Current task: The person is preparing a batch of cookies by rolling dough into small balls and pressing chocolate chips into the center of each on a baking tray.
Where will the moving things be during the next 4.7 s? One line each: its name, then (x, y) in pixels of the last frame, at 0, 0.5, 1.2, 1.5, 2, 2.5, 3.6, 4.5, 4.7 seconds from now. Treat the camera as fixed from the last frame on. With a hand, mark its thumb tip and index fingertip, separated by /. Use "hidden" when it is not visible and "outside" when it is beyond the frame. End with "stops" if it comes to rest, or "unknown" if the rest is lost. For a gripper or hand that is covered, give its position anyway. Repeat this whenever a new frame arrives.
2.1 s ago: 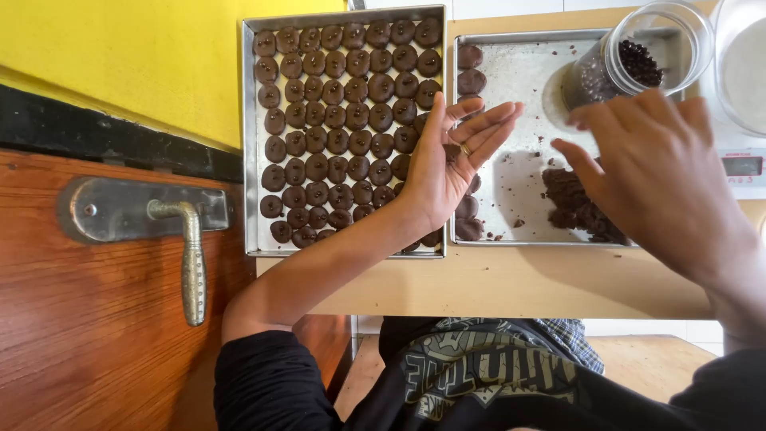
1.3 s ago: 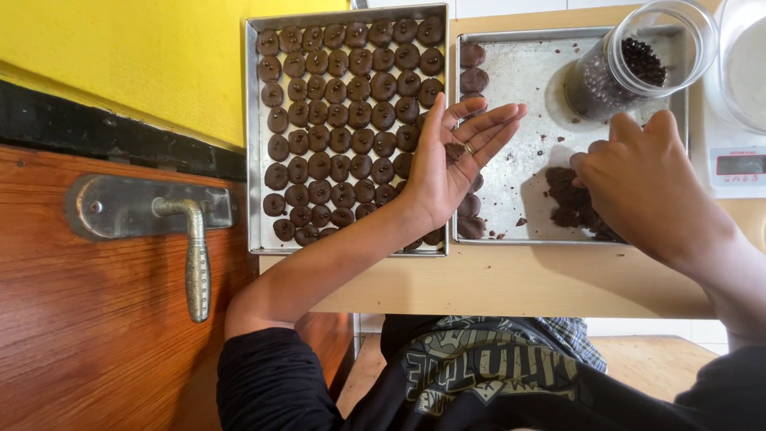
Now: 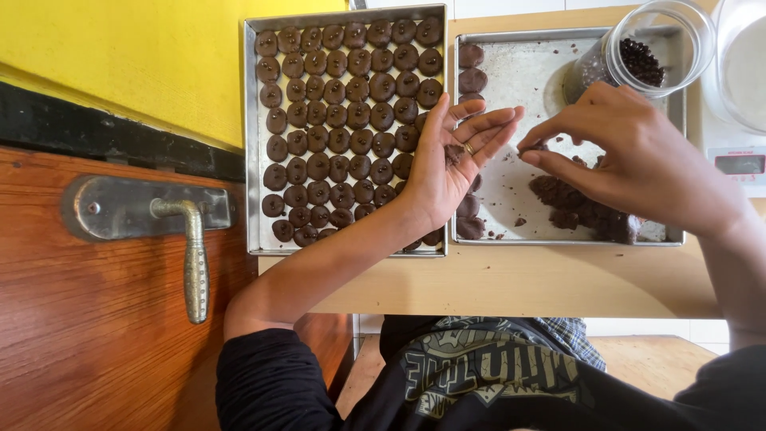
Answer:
small chocolate dough ball: (454, 154) (464, 160) (470, 161) (459, 163) (462, 169) (455, 173) hidden hidden (481, 149)
left hand: (446, 93)/(482, 108) (466, 100)/(504, 113) (458, 95)/(508, 114) (425, 93)/(506, 110) (433, 94)/(519, 111) (430, 89)/(504, 102) (413, 84)/(528, 95) (431, 89)/(552, 120) (412, 81)/(530, 85)
right hand: (532, 164)/(532, 147) (502, 169)/(482, 149) (484, 174)/(465, 164) (490, 177)/(452, 170) (487, 179)/(464, 173) (464, 184)/(452, 159) (470, 235)/(456, 198) (472, 238)/(450, 163) (505, 206)/(481, 138)

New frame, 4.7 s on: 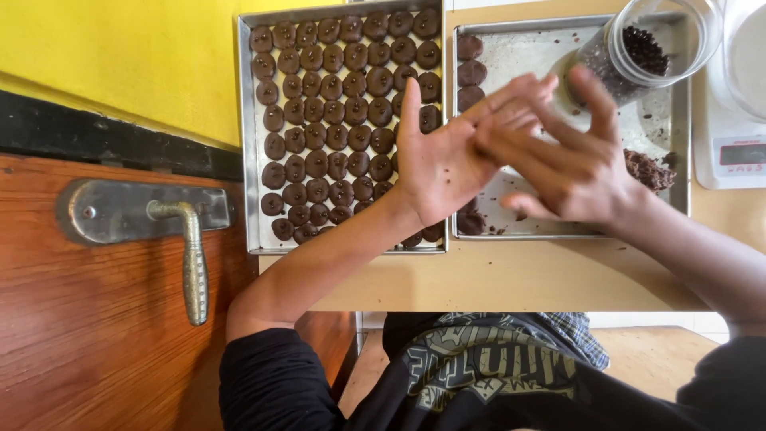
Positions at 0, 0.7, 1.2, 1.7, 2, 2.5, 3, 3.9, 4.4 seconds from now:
small chocolate dough ball: (481, 145) hidden hidden (474, 127) (473, 132) (468, 142) (462, 153) (466, 157) (491, 132)
left hand: (409, 77)/(531, 77) (427, 88)/(538, 101) (407, 67)/(533, 68) (416, 69)/(530, 73) (415, 70)/(528, 70) (394, 76)/(510, 64) (415, 81)/(517, 74) (412, 82)/(520, 78) (414, 82)/(505, 71)
right hand: (506, 203)/(481, 133) (487, 195)/(474, 102) (498, 224)/(462, 168) (464, 177)/(460, 93) (485, 189)/(460, 109) (520, 249)/(465, 187) (475, 215)/(441, 100) (447, 180)/(440, 64) (485, 130)/(483, 128)

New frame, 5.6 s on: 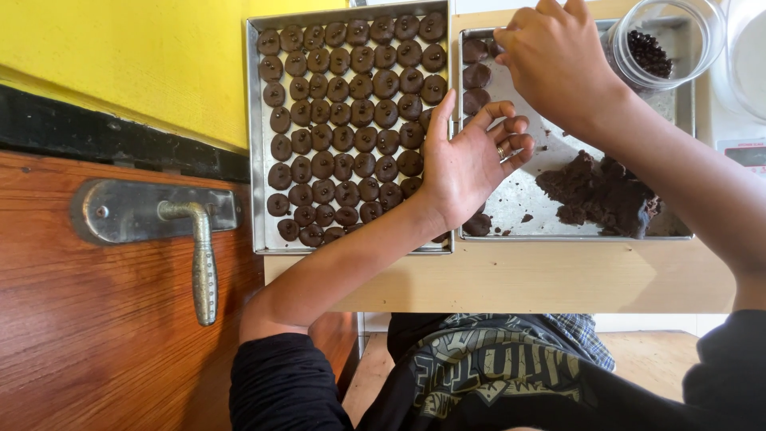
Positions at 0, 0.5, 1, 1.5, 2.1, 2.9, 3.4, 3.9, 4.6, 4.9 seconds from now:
small chocolate dough ball: hidden hidden hidden hidden hidden hidden (538, 167) (513, 160) (477, 151) (478, 152)
left hand: (453, 92)/(506, 119) (456, 92)/(508, 118) (447, 95)/(493, 115) (449, 93)/(495, 116) (449, 93)/(495, 117) (447, 94)/(493, 117) (453, 97)/(504, 111) (456, 90)/(540, 105) (435, 93)/(512, 104) (434, 93)/(514, 102)
right hand: (503, 56)/(512, 44) (530, 52)/(521, 64) (555, 167)/(564, 146) (585, 168)/(593, 186) (583, 175)/(568, 182) (559, 168)/(564, 183) (542, 181)/(539, 167) (500, 174)/(478, 171) (561, 142)/(577, 133) (568, 199)/(602, 195)

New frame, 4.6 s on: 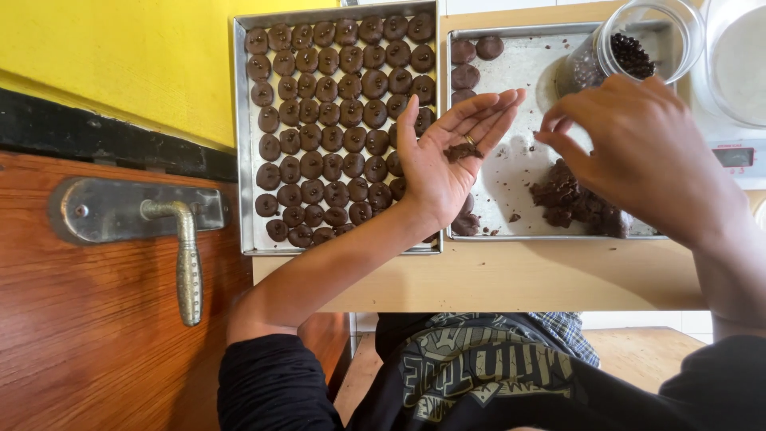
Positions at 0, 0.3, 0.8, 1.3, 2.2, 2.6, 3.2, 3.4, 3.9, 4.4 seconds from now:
small chocolate dough ball: (463, 151) (464, 152) (463, 153) (465, 152) (461, 152) (463, 151) (454, 167) (452, 167) (453, 168) (459, 170)
left hand: (421, 93)/(497, 104) (421, 92)/(499, 102) (421, 91)/(500, 104) (424, 92)/(501, 103) (425, 94)/(501, 98) (422, 94)/(500, 96) (426, 90)/(518, 98) (424, 90)/(515, 98) (452, 92)/(518, 104) (441, 93)/(517, 103)
right hand: (546, 142)/(562, 133) (555, 199)/(587, 195) (583, 164)/(581, 184) (574, 170)/(571, 186) (489, 182)/(472, 156) (489, 161)/(481, 131) (478, 161)/(470, 161) (468, 184)/(466, 163) (466, 175)/(458, 161) (467, 174)/(468, 165)

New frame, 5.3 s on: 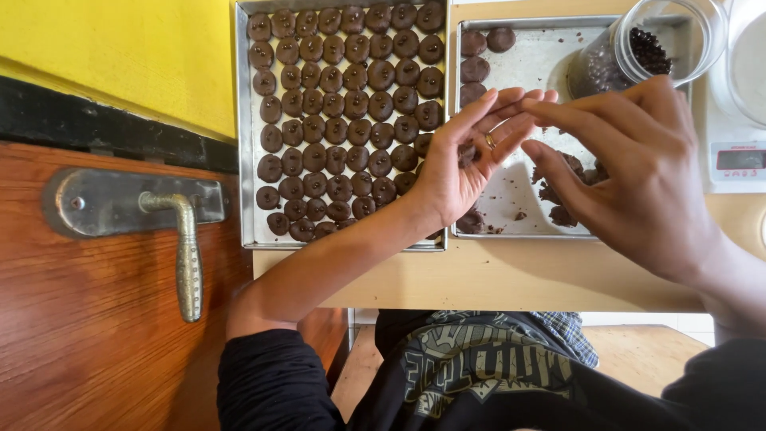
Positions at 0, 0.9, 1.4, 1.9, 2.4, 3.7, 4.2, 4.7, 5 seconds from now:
small chocolate dough ball: (467, 153) hidden hidden hidden hidden hidden (485, 163) (507, 154) (531, 50)
left hand: (497, 99)/(522, 94) (441, 84)/(551, 98) (420, 77)/(541, 78) (425, 80)/(552, 95) (420, 81)/(538, 82) (418, 82)/(526, 83) (433, 83)/(544, 80) (443, 88)/(527, 81) (475, 105)/(539, 105)
right hand: (523, 147)/(534, 106) (453, 242)/(437, 160) (493, 257)/(471, 192) (479, 229)/(453, 148) (502, 230)/(480, 156) (443, 237)/(401, 123) (523, 149)/(460, 56) (505, 170)/(507, 148) (537, 49)/(538, 28)

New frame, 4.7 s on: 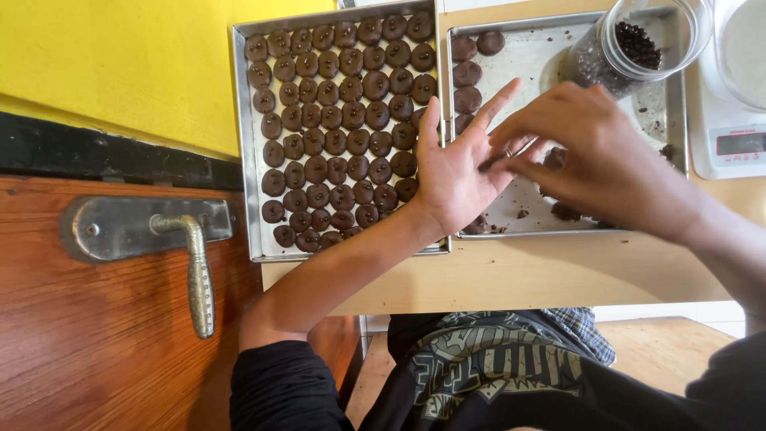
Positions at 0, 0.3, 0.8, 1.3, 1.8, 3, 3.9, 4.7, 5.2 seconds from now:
small chocolate dough ball: (497, 157) (516, 54) (491, 65) stops
left hand: (435, 94)/(516, 82) (467, 109)/(530, 105) (463, 95)/(534, 112) (460, 94)/(538, 113) (462, 95)/(542, 117) (442, 95)/(494, 123) stops
right hand: (500, 170)/(501, 149) (524, 50)/(523, 30) (511, 58)/(501, 54) (499, 75)/(498, 56) (530, 80)/(490, 64) (576, 168)/(583, 165) (587, 161)/(576, 179) (574, 171)/(558, 171) (555, 170)/(555, 170)

